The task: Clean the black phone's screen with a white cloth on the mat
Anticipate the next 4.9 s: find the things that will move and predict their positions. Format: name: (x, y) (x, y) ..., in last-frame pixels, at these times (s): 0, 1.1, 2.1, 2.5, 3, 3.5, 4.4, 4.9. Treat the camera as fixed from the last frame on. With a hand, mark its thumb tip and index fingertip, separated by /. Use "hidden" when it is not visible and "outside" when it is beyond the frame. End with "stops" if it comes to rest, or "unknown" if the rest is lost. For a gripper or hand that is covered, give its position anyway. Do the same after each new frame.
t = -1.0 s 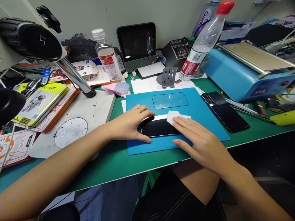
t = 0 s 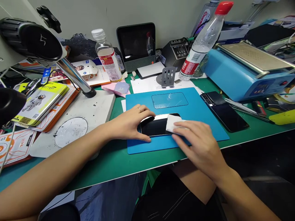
white cleaning cloth: (175, 124) (172, 118) (150, 119) (158, 122) (156, 129) (160, 124) (164, 121) (164, 121)
left hand: (151, 141)/(156, 118) (152, 142)/(156, 117) (144, 105)/(150, 97) (152, 118)/(155, 103) (153, 127)/(161, 125) (154, 136)/(157, 127) (151, 121)/(158, 116) (154, 122)/(158, 114)
right hand: (177, 134)/(175, 132) (157, 144)/(166, 117) (132, 150)/(143, 117) (148, 154)/(150, 125) (153, 148)/(146, 128) (207, 111)/(224, 102) (153, 145)/(159, 119) (151, 148)/(157, 120)

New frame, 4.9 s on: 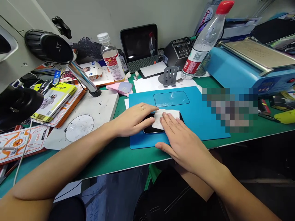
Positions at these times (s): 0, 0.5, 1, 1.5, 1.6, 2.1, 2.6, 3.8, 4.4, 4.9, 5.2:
white cleaning cloth: (165, 118) (154, 125) (151, 127) (161, 126) (171, 116) (162, 124) (150, 117) (174, 120) (163, 129) (183, 126) (203, 119)
left hand: (155, 119)/(160, 111) (152, 111)/(157, 105) (152, 110)/(156, 106) (151, 109)/(156, 106) (151, 109)/(156, 106) (154, 116)/(158, 115) (145, 107)/(152, 107) (147, 110)/(153, 111) (147, 108)/(152, 108) (158, 134)/(159, 114) (154, 134)/(159, 115)
right hand: (153, 144)/(159, 117) (144, 157)/(148, 125) (140, 162)/(145, 129) (154, 155)/(156, 126) (162, 142)/(166, 117) (155, 152)/(157, 125) (128, 149)/(141, 118) (155, 140)/(169, 118) (158, 152)/(158, 130) (188, 132)/(180, 127) (207, 119)/(201, 114)

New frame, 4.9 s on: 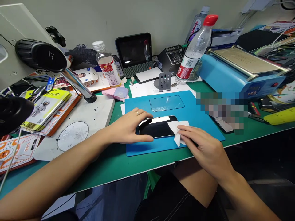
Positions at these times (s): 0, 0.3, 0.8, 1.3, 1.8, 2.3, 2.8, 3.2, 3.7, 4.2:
white cleaning cloth: (179, 131) (197, 123) (192, 124) (184, 126) stops
clear glass screen protector: (167, 103) (167, 103) (167, 103) (167, 103) (164, 100) (148, 103) (145, 105) (152, 112) (155, 119) (158, 122)
left hand: (154, 140)/(154, 119) (150, 139)/(155, 120) (149, 139)/(154, 121) (147, 138)/(153, 119) (147, 113)/(144, 109) (153, 123)/(150, 100) (150, 119)/(145, 89) (151, 126)/(151, 100) (154, 133)/(155, 105) (147, 123)/(147, 114)
right hand: (183, 137)/(176, 132) (201, 123)/(195, 118) (191, 135)/(187, 129) (172, 111)/(169, 94) (168, 107)/(164, 99) (157, 118)/(151, 102) (165, 118)/(165, 89) (163, 132)/(156, 121) (165, 128)/(158, 105) (176, 129)/(171, 109)

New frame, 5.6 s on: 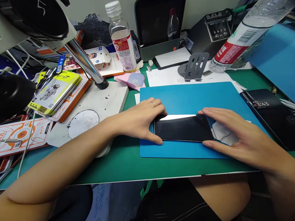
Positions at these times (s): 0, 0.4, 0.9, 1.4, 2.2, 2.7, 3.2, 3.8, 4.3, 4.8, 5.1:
left hand: (163, 144)/(164, 118) (164, 145)/(164, 119) (165, 146)/(166, 121) (167, 145)/(167, 121) (162, 122)/(165, 116) (167, 144)/(171, 118) (168, 145)/(170, 119) (168, 144)/(170, 118) (168, 144)/(169, 119) stops
right hand: (204, 139)/(200, 111) (204, 140)/(199, 113) (203, 143)/(199, 113) (204, 144)/(202, 113) (203, 142)/(200, 113) (204, 143)/(201, 113) stops

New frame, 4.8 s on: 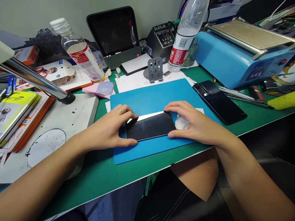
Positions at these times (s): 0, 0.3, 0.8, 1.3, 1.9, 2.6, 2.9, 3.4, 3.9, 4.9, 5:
white cleaning cloth: (182, 122) (182, 122) (182, 122) (182, 122) (182, 122) (182, 122) (182, 122) (182, 122) (182, 122) (186, 116) (187, 118)
left hand: (138, 142)/(138, 120) (138, 142)/(139, 120) (138, 142)/(139, 119) (127, 128)/(135, 112) (118, 116)/(126, 115) (121, 113)/(127, 113) (120, 119)/(127, 114) (124, 121)/(127, 117) (127, 125)/(129, 120) (122, 113)/(128, 118) (121, 112)/(128, 117)
right hand: (167, 136)/(162, 111) (167, 135)/(162, 111) (168, 139)/(161, 107) (168, 133)/(160, 108) (167, 132)/(160, 107) (166, 130)/(161, 106) (166, 130)/(161, 107) (167, 129)/(161, 106) (167, 130)/(161, 106) (187, 116)/(187, 119) (190, 113)/(190, 116)

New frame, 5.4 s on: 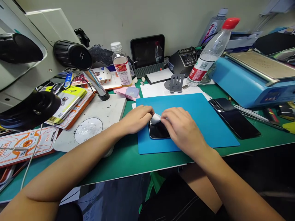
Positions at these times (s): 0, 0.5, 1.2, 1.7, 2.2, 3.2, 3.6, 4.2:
white cleaning cloth: (156, 118) (156, 127) (157, 133) (156, 130) (162, 122) (164, 128) (163, 119) (173, 120)
right hand: (163, 120)/(161, 123) (154, 147)/(148, 136) (160, 151)/(152, 135) (133, 170)/(148, 136) (141, 155)/(154, 125) (141, 171)/(158, 131) (146, 152)/(157, 122) (159, 146)/(167, 121)

